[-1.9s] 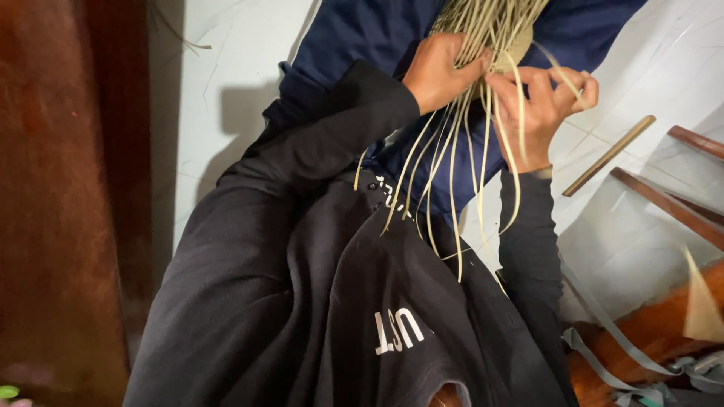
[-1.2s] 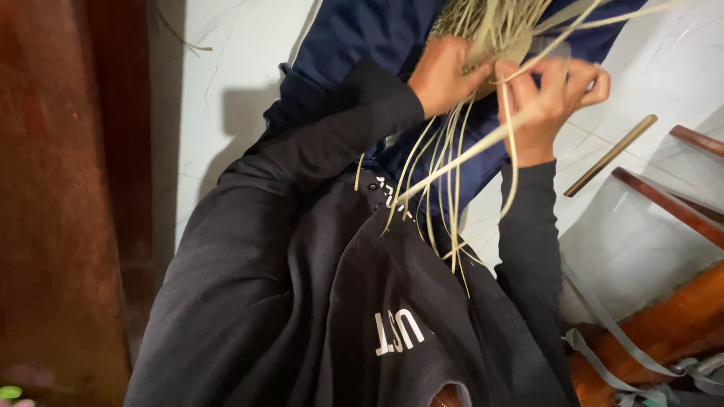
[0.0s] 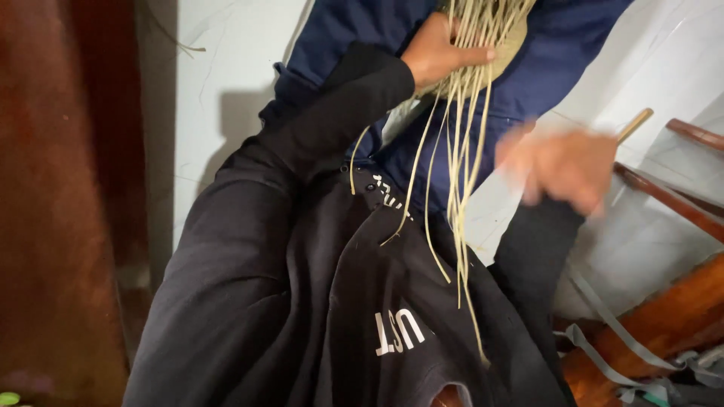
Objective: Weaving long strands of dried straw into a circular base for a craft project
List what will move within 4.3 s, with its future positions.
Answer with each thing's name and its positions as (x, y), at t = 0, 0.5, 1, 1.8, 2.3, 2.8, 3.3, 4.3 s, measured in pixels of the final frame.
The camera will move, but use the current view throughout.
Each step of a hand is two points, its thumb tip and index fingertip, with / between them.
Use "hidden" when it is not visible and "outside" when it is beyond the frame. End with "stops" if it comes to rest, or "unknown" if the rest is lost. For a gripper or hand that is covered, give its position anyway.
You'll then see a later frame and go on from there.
woven straw piece with long loose strands: (484, 40) (488, 41) (487, 51) (492, 55) (486, 53) (484, 44) (476, 46) (485, 35)
left hand: (490, 57)/(482, 48) (494, 54)/(483, 49) (495, 69)/(496, 35) (457, 62)/(449, 54) (448, 55)/(447, 58) (453, 59)/(451, 58) (451, 58)/(453, 59) (465, 51)/(462, 46)
right hand: (505, 94)/(501, 89) (511, 63)/(506, 58) (375, 118)/(371, 115) (505, 78)/(490, 85) (509, 78)/(495, 83) (460, 64)/(470, 54) (468, 58)/(478, 48) (471, 49)/(476, 47)

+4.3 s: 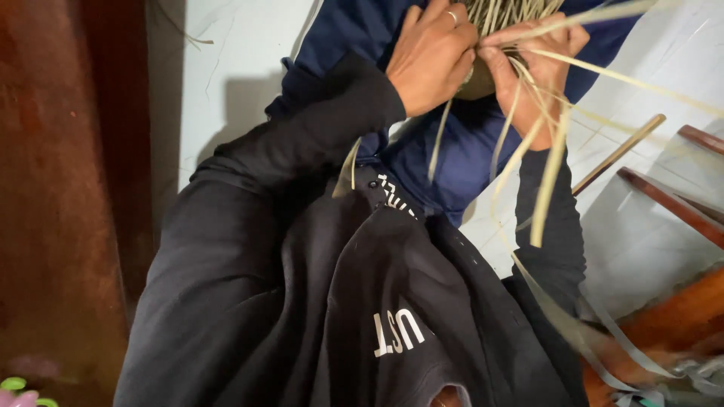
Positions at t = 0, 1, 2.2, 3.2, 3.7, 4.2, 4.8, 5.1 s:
left hand: (471, 51)/(468, 46) (472, 52)/(472, 51) (475, 53)/(472, 50) (483, 56)/(481, 51) (487, 60)/(490, 53) (487, 61)/(493, 51) (486, 64)/(488, 52) (494, 54)/(491, 54)
right hand: (477, 49)/(483, 46) (476, 50)/(483, 58) (480, 60)/(489, 63) (500, 54)/(509, 57) (502, 50)/(514, 46) (499, 42)/(518, 47) (508, 44)/(519, 49) (498, 56)/(509, 59)

